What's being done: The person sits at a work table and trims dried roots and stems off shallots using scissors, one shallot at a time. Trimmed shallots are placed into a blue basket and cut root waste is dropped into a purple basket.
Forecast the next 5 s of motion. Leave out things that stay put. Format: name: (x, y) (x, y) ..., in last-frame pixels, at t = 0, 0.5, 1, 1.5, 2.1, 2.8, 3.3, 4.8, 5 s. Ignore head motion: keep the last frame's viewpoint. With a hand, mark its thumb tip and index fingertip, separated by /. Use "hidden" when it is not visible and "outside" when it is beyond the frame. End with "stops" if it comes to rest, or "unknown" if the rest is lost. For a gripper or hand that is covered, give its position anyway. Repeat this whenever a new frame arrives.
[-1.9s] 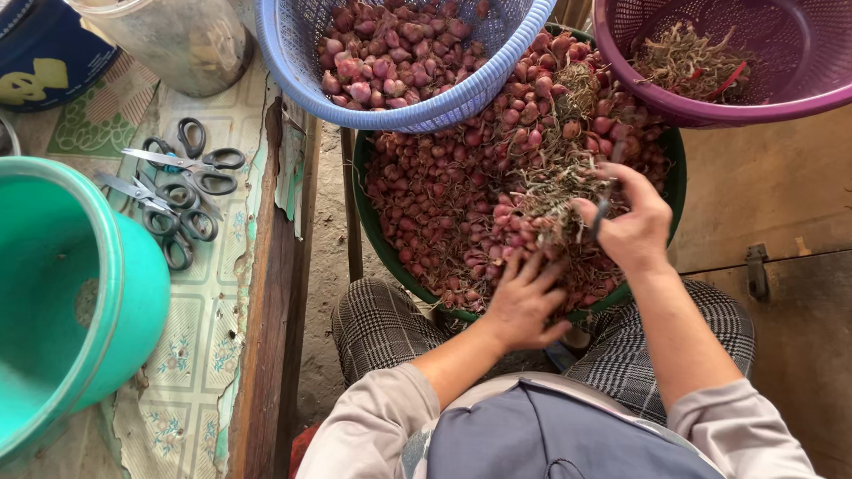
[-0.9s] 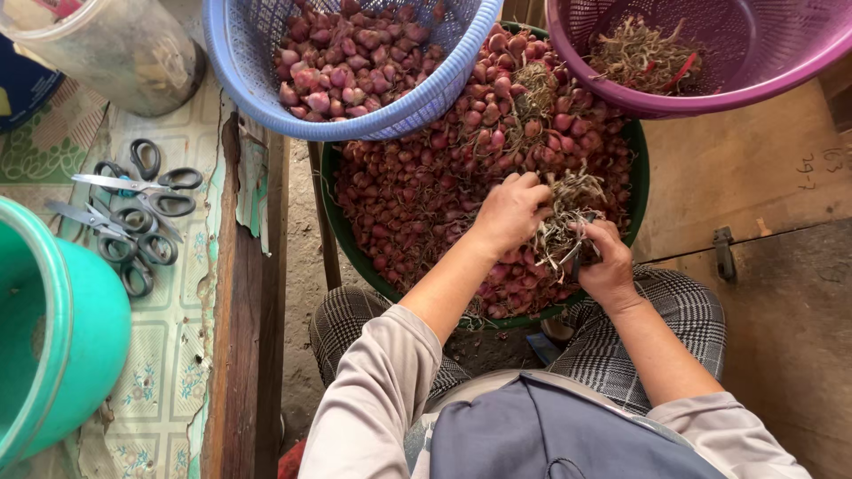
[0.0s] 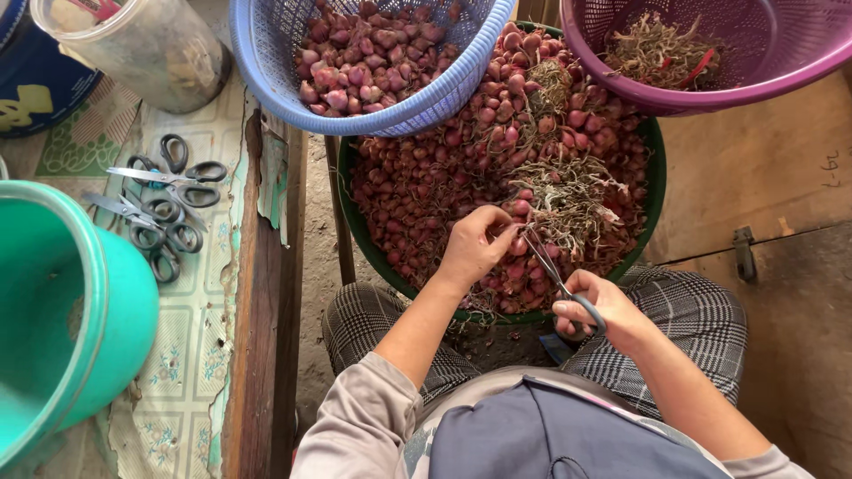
black-handled scissors: (560, 285) (557, 265) (571, 287) (572, 271) (543, 275) (571, 259) (556, 269) (570, 271) (563, 277)
left hand: (516, 230)/(508, 222) (507, 233)/(503, 232) (526, 257)/(521, 243) (493, 220)/(492, 217) (516, 248)/(500, 243) (515, 184)/(516, 170) (532, 224)/(525, 211) (524, 229)/(520, 218) (522, 234)/(514, 231)
right hand: (556, 305)/(563, 298) (551, 287)/(562, 278) (568, 310)/(575, 295) (566, 291)/(573, 277) (530, 287)/(542, 276) (561, 276)/(569, 268) (548, 278)/(550, 276) (564, 291)/(569, 286) (561, 296)/(564, 290)

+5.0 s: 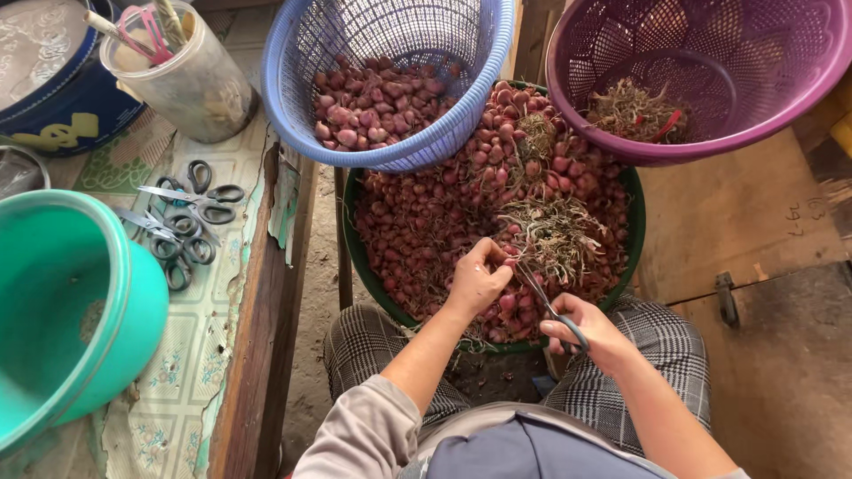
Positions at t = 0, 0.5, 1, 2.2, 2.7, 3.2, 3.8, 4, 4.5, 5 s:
black-handled scissors: (549, 307) (558, 294) (553, 325) (556, 319) (539, 293) (545, 283) (570, 289) (563, 294) (539, 303) (560, 295)
left hand: (510, 264)/(502, 262) (495, 258)/(500, 252) (509, 275)/(502, 259) (522, 290)/(506, 289) (520, 290)/(508, 290) (486, 236)/(480, 260) (482, 217)/(486, 210) (509, 255)/(511, 234) (516, 272)/(505, 264) (514, 256)/(513, 247)
right hand: (545, 325)/(550, 321) (549, 315)/(558, 304) (552, 346)/(553, 337) (550, 335)/(547, 329) (530, 310)/(533, 298) (532, 298)/(526, 285) (559, 302)/(558, 293) (556, 307)/(554, 298) (533, 312)/(537, 314) (552, 307)/(555, 303)

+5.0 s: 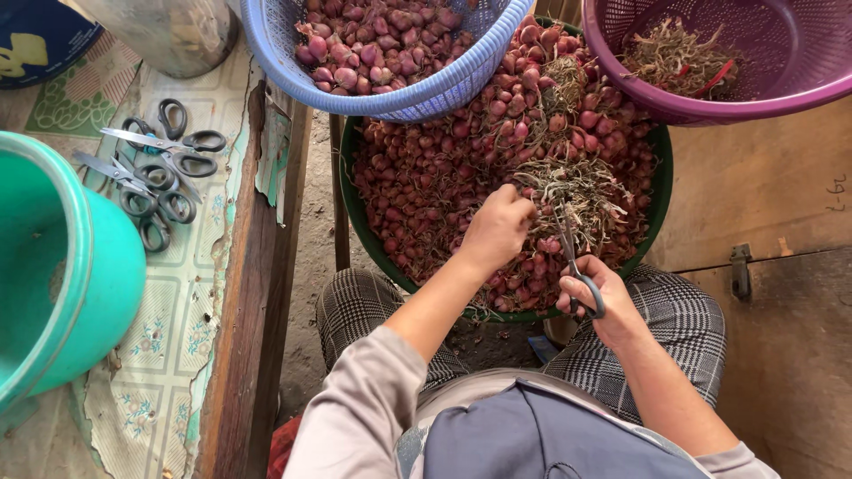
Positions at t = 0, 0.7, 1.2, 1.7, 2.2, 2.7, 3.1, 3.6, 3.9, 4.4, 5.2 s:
black-handled scissors: (574, 266) (551, 274) (594, 282) (593, 292) (561, 269) (590, 299) (558, 276) (596, 298) (584, 298) (569, 283) (570, 273)
left hand: (528, 223)/(528, 213) (530, 246)/(521, 240) (541, 225)/(542, 233) (537, 227)/(528, 224) (534, 232)/(533, 244) (536, 261)/(526, 250) (532, 261)/(527, 259) (541, 270)/(528, 267) (529, 269)/(523, 260) (541, 271)/(530, 265) (498, 223)/(495, 204)
right hand: (565, 279)/(568, 274) (540, 292)/(554, 281) (582, 301)/(586, 290) (590, 315)/(588, 304) (548, 273)/(554, 267) (586, 323)/(586, 308) (554, 295)/(559, 284) (592, 324)/(596, 306) (578, 322)/(585, 303) (563, 302)/(569, 289) (566, 296)/(565, 283)

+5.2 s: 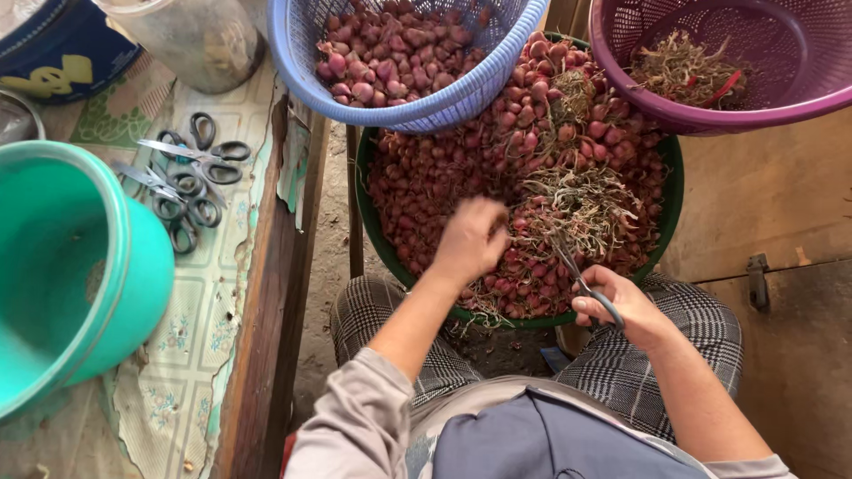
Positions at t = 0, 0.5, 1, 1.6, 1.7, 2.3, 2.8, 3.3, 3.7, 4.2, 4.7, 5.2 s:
black-handled scissors: (580, 279) (539, 281) (566, 282) (566, 270) (577, 273) (560, 294) (566, 281) (567, 298) (546, 282) (548, 283) (567, 298) (552, 303)
left hand: (508, 229)/(505, 211) (520, 268)/(512, 259) (524, 227)/(519, 214) (507, 232)/(507, 228) (510, 229)/(512, 223) (525, 246)/(518, 247) (502, 239)/(496, 245) (520, 255)/(515, 246) (518, 256)/(518, 265) (526, 264)/(525, 268) (515, 271)/(509, 260) (514, 264)/(511, 270)
right hand: (576, 302)/(576, 289) (532, 299)/(541, 290) (559, 294)/(561, 290) (555, 282)/(562, 274) (564, 282)/(568, 276) (554, 315)/(558, 309) (554, 294)/(562, 286) (564, 321)/(565, 313) (535, 298)/(548, 289) (539, 299)/(548, 289) (559, 317)/(566, 306) (548, 320)/(551, 316)

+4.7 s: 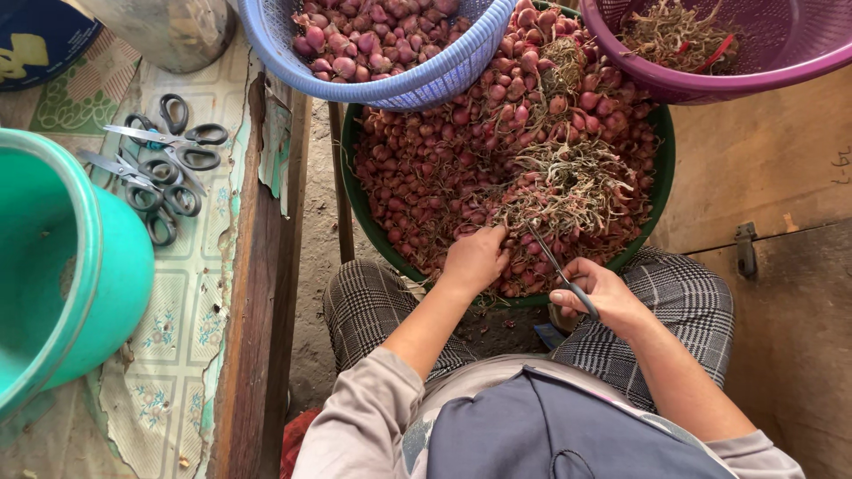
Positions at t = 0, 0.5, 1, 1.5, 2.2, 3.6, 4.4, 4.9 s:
black-handled scissors: (562, 274) (547, 280) (541, 271) (561, 279) (566, 277) (549, 250) (552, 251) (559, 251)
small pink shallot: hidden hidden hidden hidden hidden (525, 241) (517, 256) (512, 253)
left hand: (509, 250)/(503, 239) (508, 242)/(504, 249) (510, 246)/(511, 251) (499, 226)/(495, 228) (507, 280)/(487, 269) (513, 249)/(518, 241) (515, 260)/(517, 251) (508, 251)/(511, 243)
right hand: (554, 294)/(561, 282) (544, 297)/(546, 293) (531, 283)/(541, 277) (555, 301)/(560, 285) (558, 297)/(563, 282) (527, 247)/(543, 226) (536, 247)/(551, 228) (543, 273)/(562, 245)

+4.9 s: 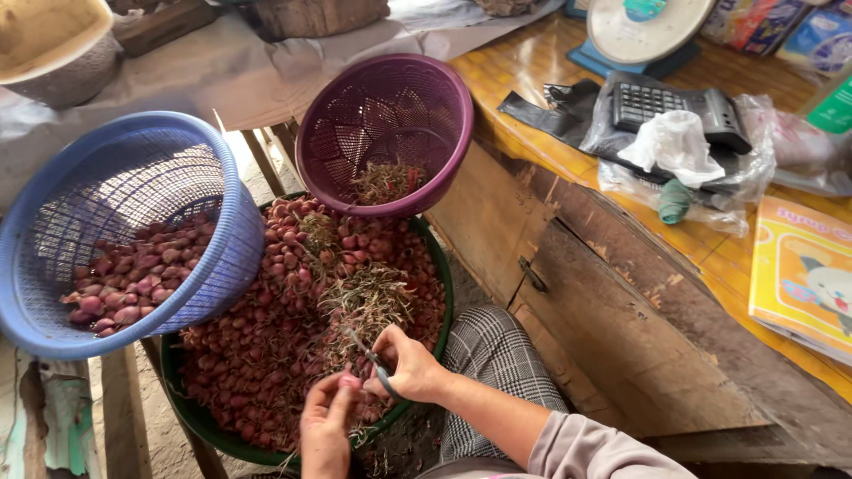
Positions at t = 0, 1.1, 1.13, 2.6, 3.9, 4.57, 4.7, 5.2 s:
black-handled scissors: (373, 359) (409, 356) (412, 346) (409, 372) (428, 357) (405, 368) (411, 366) (426, 363)
left hand: (343, 384)/(346, 374) (339, 386)/(343, 381) (341, 380)/(345, 377) (380, 369)/(374, 375) (355, 356)/(365, 371) (376, 368)/(374, 372) (374, 367)/(374, 376) (365, 363)/(367, 385)
right hand: (365, 385)/(376, 353) (402, 377)/(408, 358) (404, 371)/(410, 352) (412, 391)/(419, 377) (431, 376)/(429, 358) (407, 386)/(413, 372) (409, 385)/(416, 369) (435, 389)/(437, 364)

